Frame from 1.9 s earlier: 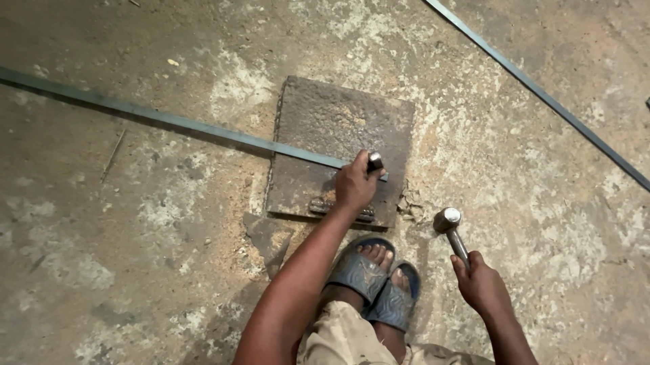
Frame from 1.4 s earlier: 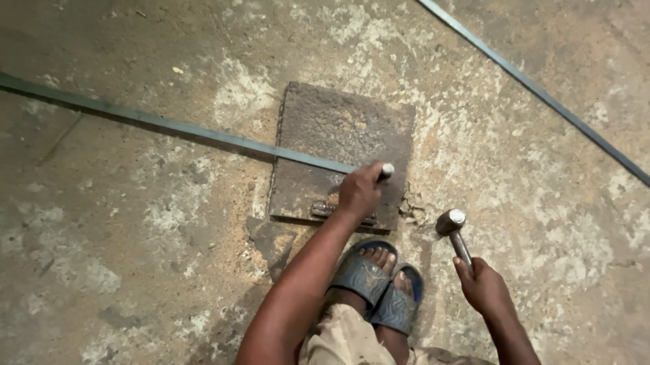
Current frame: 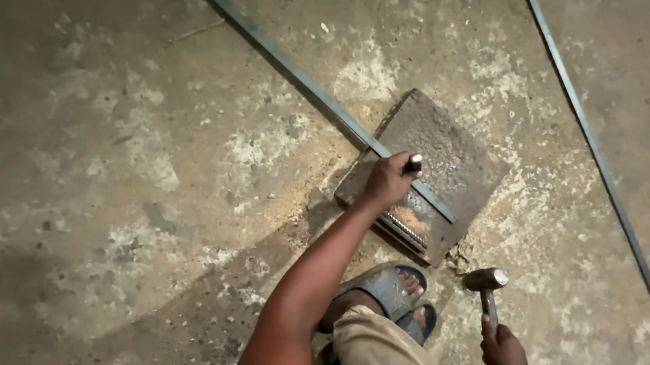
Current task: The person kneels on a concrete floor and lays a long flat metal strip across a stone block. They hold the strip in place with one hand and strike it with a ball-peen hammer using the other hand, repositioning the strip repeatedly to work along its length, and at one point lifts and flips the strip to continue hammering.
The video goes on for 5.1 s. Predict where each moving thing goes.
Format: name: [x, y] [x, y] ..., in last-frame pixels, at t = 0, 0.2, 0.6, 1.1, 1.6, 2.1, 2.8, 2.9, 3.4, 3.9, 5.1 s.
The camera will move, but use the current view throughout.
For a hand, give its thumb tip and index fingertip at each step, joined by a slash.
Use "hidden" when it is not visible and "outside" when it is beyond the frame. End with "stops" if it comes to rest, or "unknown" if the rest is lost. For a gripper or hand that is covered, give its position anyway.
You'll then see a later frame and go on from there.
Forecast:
metal hammer: [486, 290] [492, 291] [492, 291] [507, 290] [496, 290] [495, 288] [545, 269] outside [487, 271] [493, 289] [482, 285]
short steel punch: [413, 164] [411, 159] [397, 148] [439, 170] [433, 171] [431, 171] [444, 193] [443, 196] [418, 159] [425, 159] [426, 163]
long flat metal strip: [310, 86] [309, 82] [334, 85] [336, 91] [326, 85] [320, 80] [303, 69] [303, 69] [302, 62] [328, 88] [321, 81]
left hand: [422, 171]/[417, 161] [420, 164]/[414, 158] [412, 155]/[405, 149] [445, 180]/[440, 168] [439, 179]/[431, 172] [439, 178]/[432, 174] [435, 190]/[440, 188] [434, 192]/[438, 192] [425, 168]/[420, 161] [431, 166]/[423, 158] [423, 168]/[423, 165]
right hand: [483, 318]/[485, 338] [486, 319]/[485, 340] [492, 319]/[490, 338] [501, 315]/[504, 335] [492, 317]/[494, 338] [490, 316]/[496, 339] [532, 311]/[515, 312] [545, 304]/[528, 303] [489, 306]/[496, 321] [494, 318]/[497, 336] [481, 315]/[480, 334]

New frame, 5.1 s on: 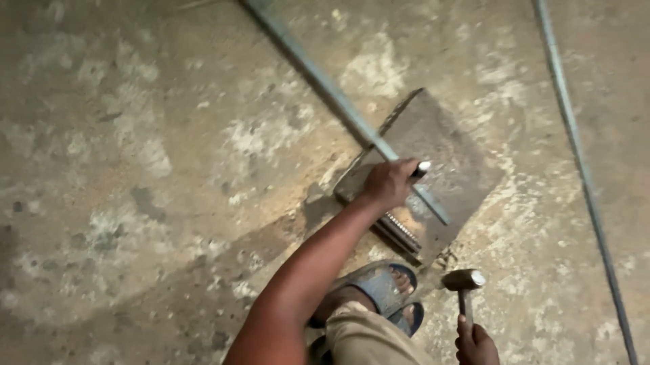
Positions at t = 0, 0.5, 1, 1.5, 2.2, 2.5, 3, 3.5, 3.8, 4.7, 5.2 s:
metal hammer: [464, 290] [582, 332] [457, 295] [468, 305] [483, 302] [486, 299] [478, 301] [477, 306] [474, 307] [519, 279] [462, 237]
short steel punch: [420, 169] [427, 185] [421, 185] [445, 192] [414, 166] [413, 167] [425, 178] [420, 177] [419, 180] [427, 200] [420, 182]
long flat metal strip: [320, 79] [305, 49] [304, 53] [314, 85] [353, 108] [351, 106] [347, 113] [339, 108] [332, 100] [314, 90] [316, 84]
left hand: [418, 175]/[418, 171] [414, 187]/[426, 181] [415, 191]/[418, 185] [443, 200]/[440, 196] [423, 173]/[415, 164] [422, 176]/[416, 165] [428, 185]/[423, 179] [425, 185]/[420, 180] [424, 185]/[420, 182] [418, 196]/[427, 194] [413, 196]/[415, 188]
right hand: [461, 319]/[459, 337] [521, 309]/[499, 295] [457, 328]/[462, 340] [465, 332]/[469, 352] [480, 328]/[486, 347] [482, 325]/[487, 348] [475, 326]/[481, 352] [473, 329]/[477, 357] [470, 330]/[474, 358] [512, 324]/[492, 327] [457, 277]/[459, 286]

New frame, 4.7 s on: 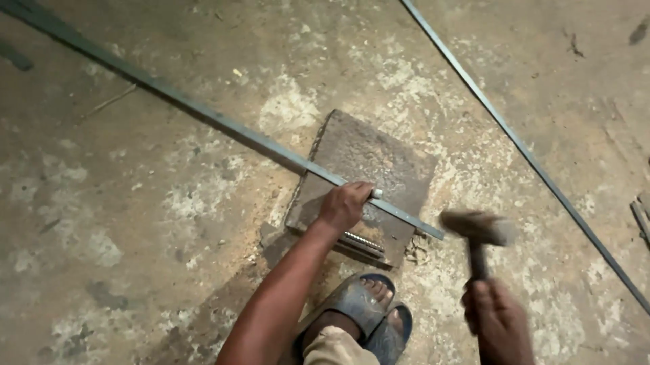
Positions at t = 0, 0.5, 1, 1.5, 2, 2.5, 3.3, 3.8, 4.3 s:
metal hammer: [475, 241] [418, 218] [440, 270] [437, 273] [458, 234] [401, 218] [440, 280] [448, 280] [447, 282]
short steel punch: [374, 194] [363, 179] [346, 165] [348, 166] [361, 181] [359, 184] [379, 183] [358, 176] [358, 179]
long flat metal strip: [234, 127] [233, 122] [256, 127] [253, 123] [235, 119] [235, 119] [260, 142] [282, 146] [275, 146]
left hand: [364, 193]/[371, 188] [361, 194]/[360, 186] [353, 170]/[347, 166] [354, 171]/[351, 169] [355, 186]/[357, 180] [355, 190]/[357, 181] [382, 186]/[375, 185] [366, 182]/[359, 174] [368, 183]/[362, 180]
right hand: [479, 286]/[467, 295] [424, 257]/[431, 265] [447, 296]/[458, 309] [442, 301]/[454, 318] [467, 282]/[456, 291] [412, 256]/[423, 258] [448, 306]/[461, 323] stops

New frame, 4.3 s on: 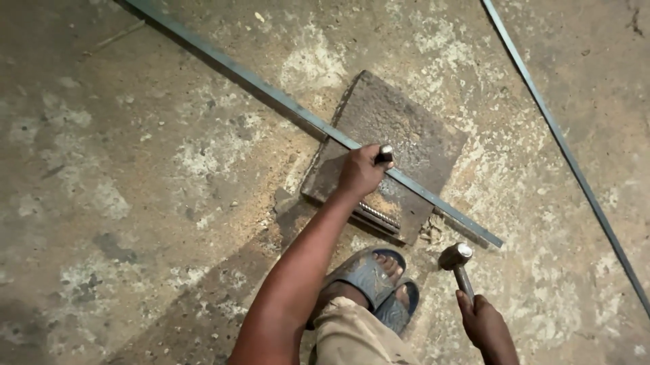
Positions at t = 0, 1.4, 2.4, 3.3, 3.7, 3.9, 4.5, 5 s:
metal hammer: [459, 268] [457, 267] [444, 255] [447, 255] [444, 256] [438, 247] [424, 196] [468, 279]
short steel punch: [384, 155] [402, 165] [363, 140] [380, 143] [382, 146] [384, 159] [385, 166] [443, 191]
long flat metal strip: [300, 111] [292, 103] [289, 96] [308, 107] [301, 102] [284, 103] [274, 96] [329, 118]
left hand: [394, 160]/[387, 156] [395, 168]/[396, 164] [377, 146]/[367, 143] [387, 148]/[381, 146] [386, 154]/[381, 150] [378, 163]/[380, 159] [378, 165]/[380, 163] [432, 192]/[434, 188]
right hand: [461, 294]/[471, 313] [460, 296]/[459, 313] [452, 288]/[464, 297] [449, 285]/[460, 298] [448, 286]/[459, 300] [450, 283]/[450, 296] [429, 233]/[440, 235] [470, 309]/[483, 321]

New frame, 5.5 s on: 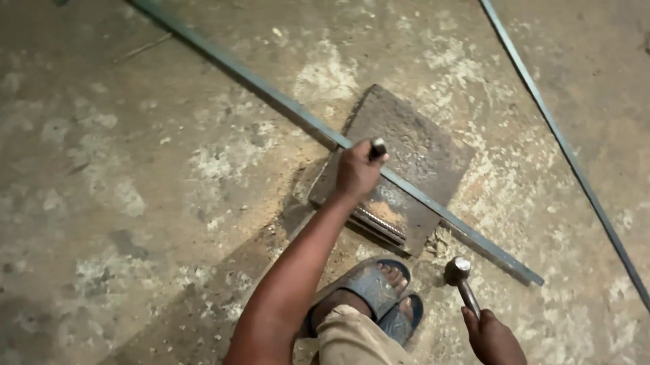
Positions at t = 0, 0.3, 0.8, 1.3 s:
short steel punch: [377, 150] [385, 160] stops
left hand: [388, 154]/[378, 150] [394, 169]/[388, 159] [395, 170]/[387, 163] [397, 172]/[390, 167]

